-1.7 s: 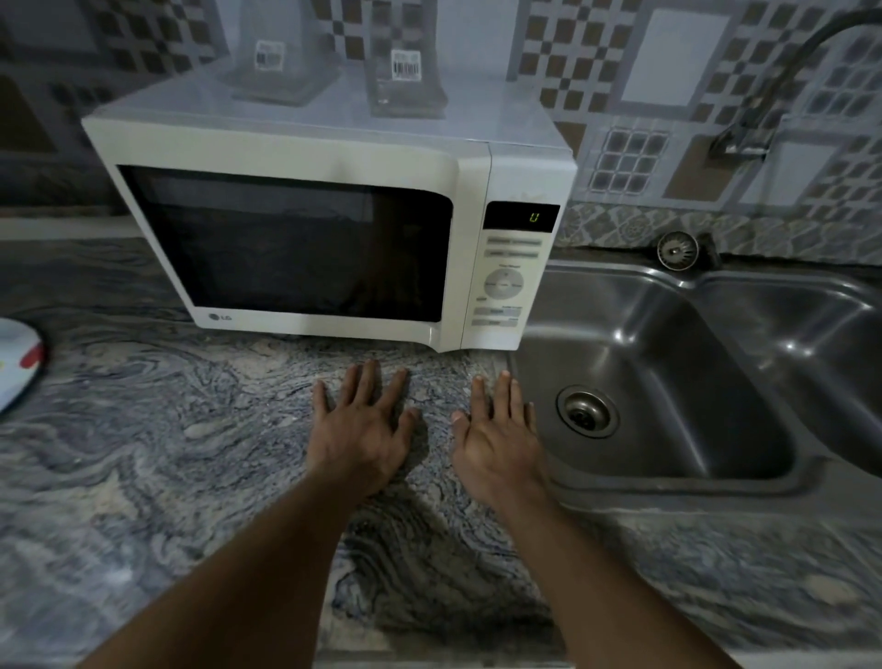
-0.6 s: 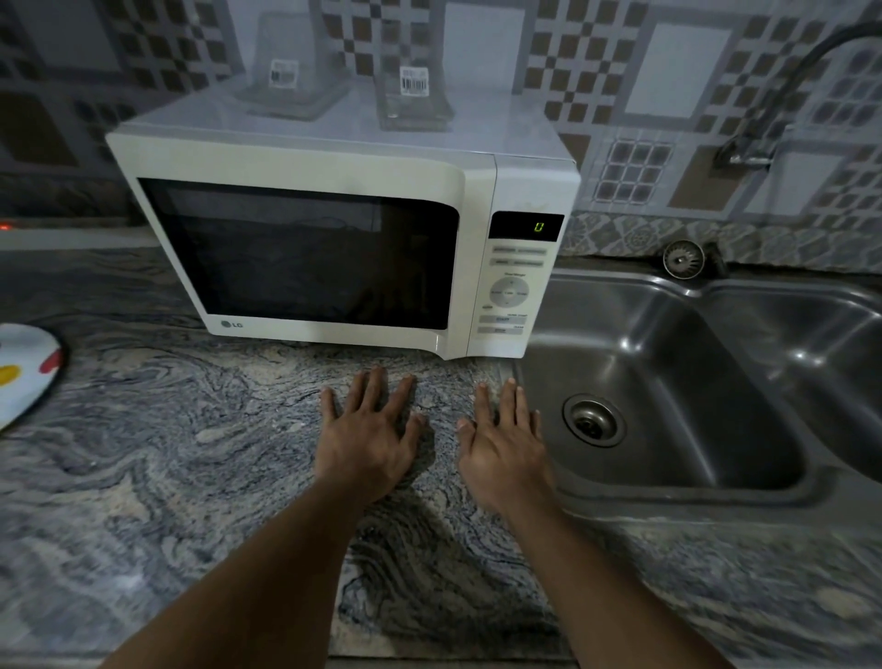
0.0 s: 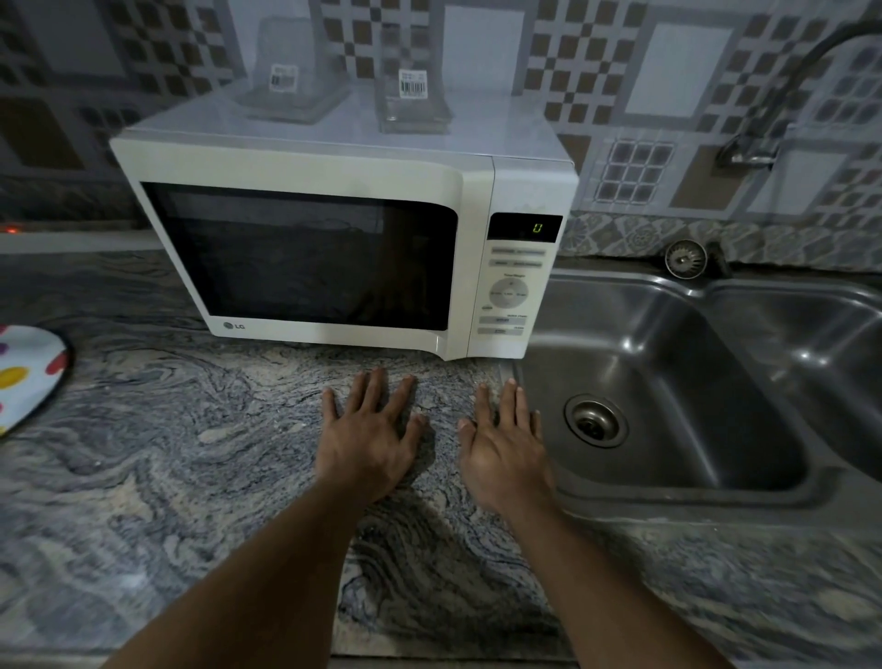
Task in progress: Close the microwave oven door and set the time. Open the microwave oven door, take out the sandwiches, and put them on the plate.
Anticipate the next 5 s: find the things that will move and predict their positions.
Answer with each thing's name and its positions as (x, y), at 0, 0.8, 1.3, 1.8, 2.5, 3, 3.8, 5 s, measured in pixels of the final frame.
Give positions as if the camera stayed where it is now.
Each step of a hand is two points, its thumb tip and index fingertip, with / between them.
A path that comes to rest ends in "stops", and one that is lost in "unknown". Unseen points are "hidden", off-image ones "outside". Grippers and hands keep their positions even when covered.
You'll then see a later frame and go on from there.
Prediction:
white microwave door with dark window: (314, 261) (314, 261) (310, 254) (311, 253) (315, 258) (315, 253) (292, 254) (207, 381)
left hand: (422, 411)/(409, 366) (423, 403)/(410, 371) (452, 307)/(448, 316) (454, 300)/(450, 314) (453, 247)/(457, 272) (463, 252)/(463, 284) (452, 180)/(442, 150) (121, 239)/(132, 270)
right hand: (465, 416)/(487, 378) (479, 389)/(520, 357) (505, 331)/(526, 324) (512, 331)/(521, 318) (541, 197)/(522, 154) (547, 186)/(533, 144) (553, 197)/(521, 171) (138, 197)/(79, 190)

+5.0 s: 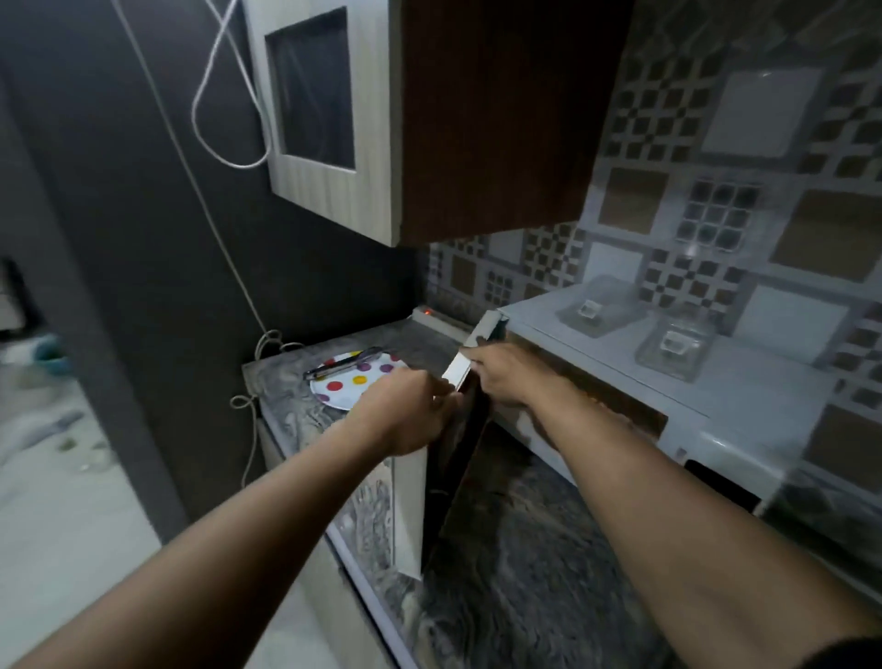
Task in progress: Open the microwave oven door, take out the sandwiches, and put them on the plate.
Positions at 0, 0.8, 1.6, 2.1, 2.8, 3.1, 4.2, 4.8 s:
white microwave door with dark window: (452, 448) (412, 402) (403, 396) (387, 398) (383, 382) stops
left hand: (461, 389)/(457, 394) (391, 373)/(366, 339) (354, 340)/(341, 324) (267, 309)/(272, 288) (276, 286)/(287, 269) (290, 297)/(303, 283) (334, 354)/(346, 347) (332, 359)/(338, 354)
right hand: (477, 359)/(460, 345) (415, 351)/(419, 326) (389, 332)/(405, 318) (334, 302)/(368, 290) (314, 283)/(349, 272) (323, 290)/(355, 280) (363, 382)/(393, 380) (358, 386)/(384, 392)

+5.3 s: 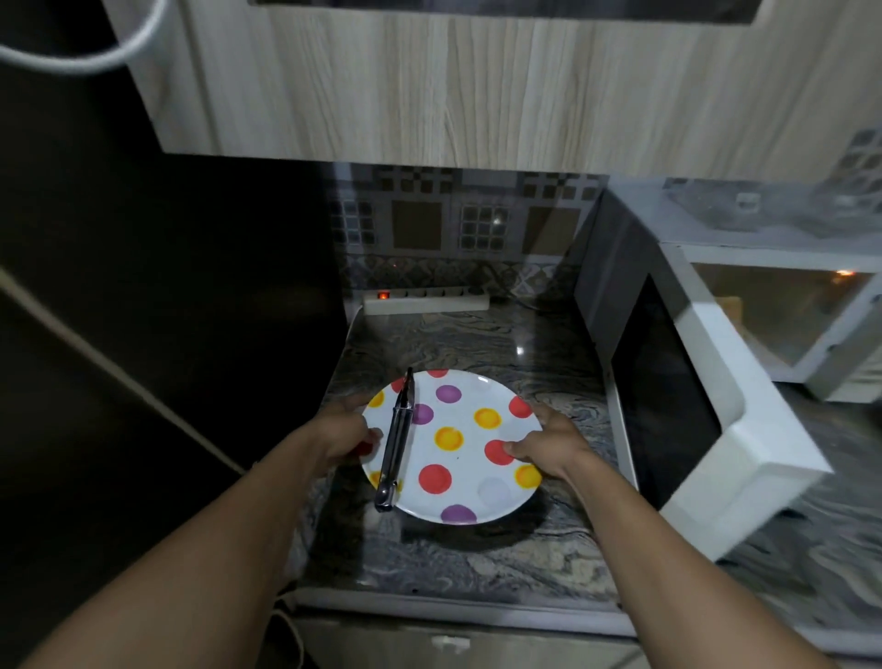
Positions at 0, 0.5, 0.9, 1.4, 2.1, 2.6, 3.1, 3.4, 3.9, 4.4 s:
white polka-dot plate: (449, 444) (461, 520) outside outside outside outside (844, 476) (786, 464) (768, 467) (761, 463)
left hand: (373, 431)/(388, 404) (349, 507)/(373, 444) outside outside outside outside (775, 466)/(745, 461) (728, 451)/(704, 441) (719, 448)/(693, 434) (713, 450)/(691, 435)
right hand: (508, 453)/(513, 423) (538, 529)/(536, 474) outside outside outside outside outside (843, 474)/(827, 435) (816, 471)/(813, 444) (805, 465)/(808, 447)

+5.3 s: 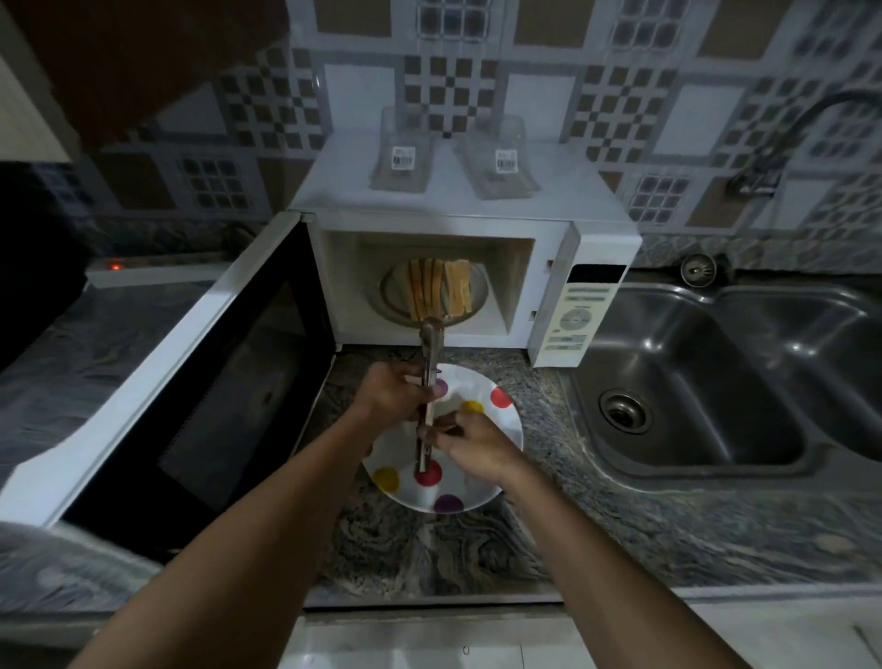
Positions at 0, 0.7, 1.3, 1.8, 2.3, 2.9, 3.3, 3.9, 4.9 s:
metal tongs: (427, 393) (458, 308) (465, 320) (478, 310) (470, 305) (472, 302) (481, 311) (488, 390) (474, 418)
triangular sandwich: (459, 286) (459, 286) (459, 286) (459, 286) (461, 281) (468, 277) (478, 289) (482, 370) (464, 417)
left hand: (444, 394)/(436, 385) (470, 292)/(468, 283) (401, 359)/(406, 358) (369, 419)/(357, 399) (370, 417)/(358, 398) (373, 416)/(360, 409) (370, 416)/(356, 394) (377, 432)/(359, 401) (380, 432)/(361, 402)
right hand: (419, 426)/(425, 442) (436, 376)/(440, 354) (468, 345)/(472, 363) (470, 334)/(484, 338) (465, 328)/(471, 329) (481, 324)/(482, 322) (487, 342)/(496, 339) (496, 435)/(506, 440) (478, 475)/(501, 475)

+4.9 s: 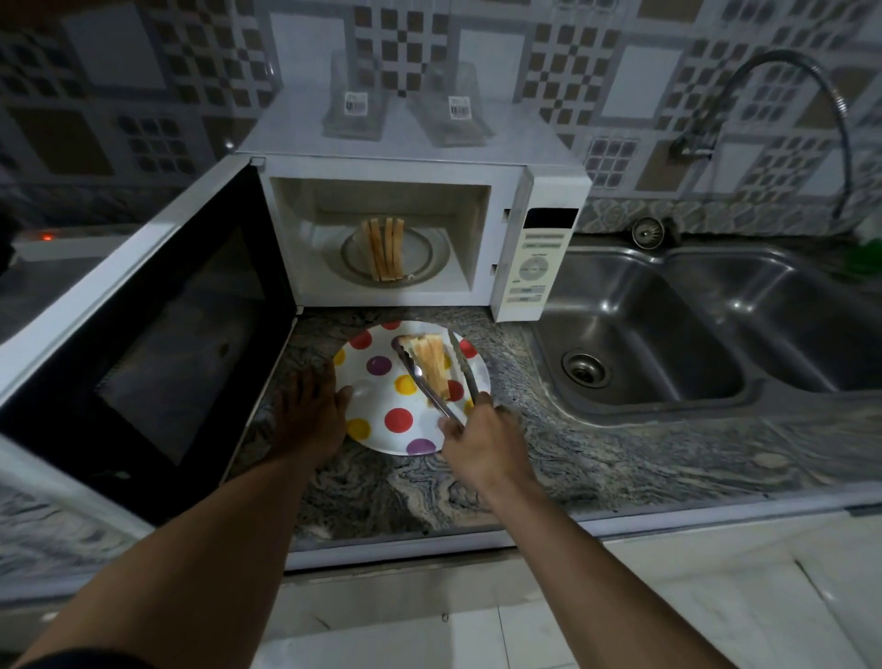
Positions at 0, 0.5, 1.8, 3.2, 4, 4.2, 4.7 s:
metal tongs: (441, 379) (419, 277) (386, 252) (385, 374) (396, 381) (397, 384) (400, 388)
triangular sandwich: (383, 248) (383, 248) (386, 242) (381, 346) (393, 357) (394, 360) (395, 366)
left hand: (345, 387)/(325, 361) (342, 397)/(325, 388) (332, 387)/(324, 380) (329, 397)/(322, 372) stops
right hand: (444, 413)/(467, 414) (419, 298)/(439, 308) (397, 282)/(399, 275) (399, 404)/(418, 394) (409, 412)/(429, 403) (407, 417)/(429, 403) (407, 414)/(433, 410)

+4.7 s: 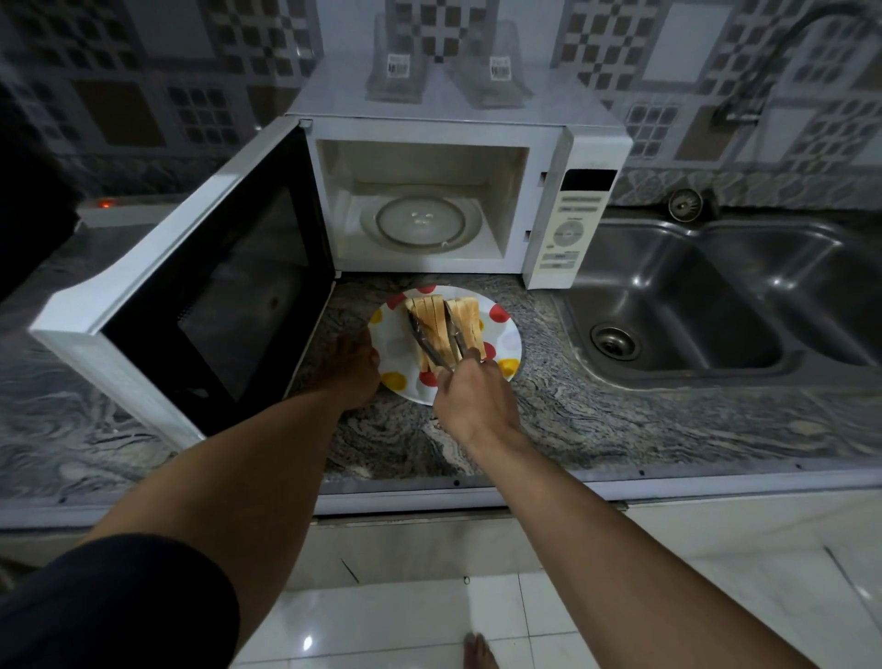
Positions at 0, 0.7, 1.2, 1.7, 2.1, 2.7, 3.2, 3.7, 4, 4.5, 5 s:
metal tongs: (438, 342) (433, 298) (442, 210) (470, 133) (484, 150) (474, 172) (409, 259) (389, 356) (400, 354) stops
left hand: (371, 352)/(361, 329) (381, 296)/(395, 303) (456, 214)/(456, 221) (479, 125)/(478, 125) (496, 124)/(494, 129) (485, 168)/(478, 145) (424, 239)/(415, 234) (403, 343)/(388, 344) (415, 341)/(397, 340) (385, 354)/(371, 346) (379, 360)/(381, 344)
right hand: (445, 365)/(469, 365) (438, 319)/(454, 327) (455, 253)/(442, 244) (479, 258)/(473, 250) (487, 191)/(487, 182) (484, 166)/(477, 146) (507, 261)/(501, 255) (504, 345)/(502, 312) (507, 346)/(504, 304) (506, 337)/(507, 326) (519, 344)/(516, 331)

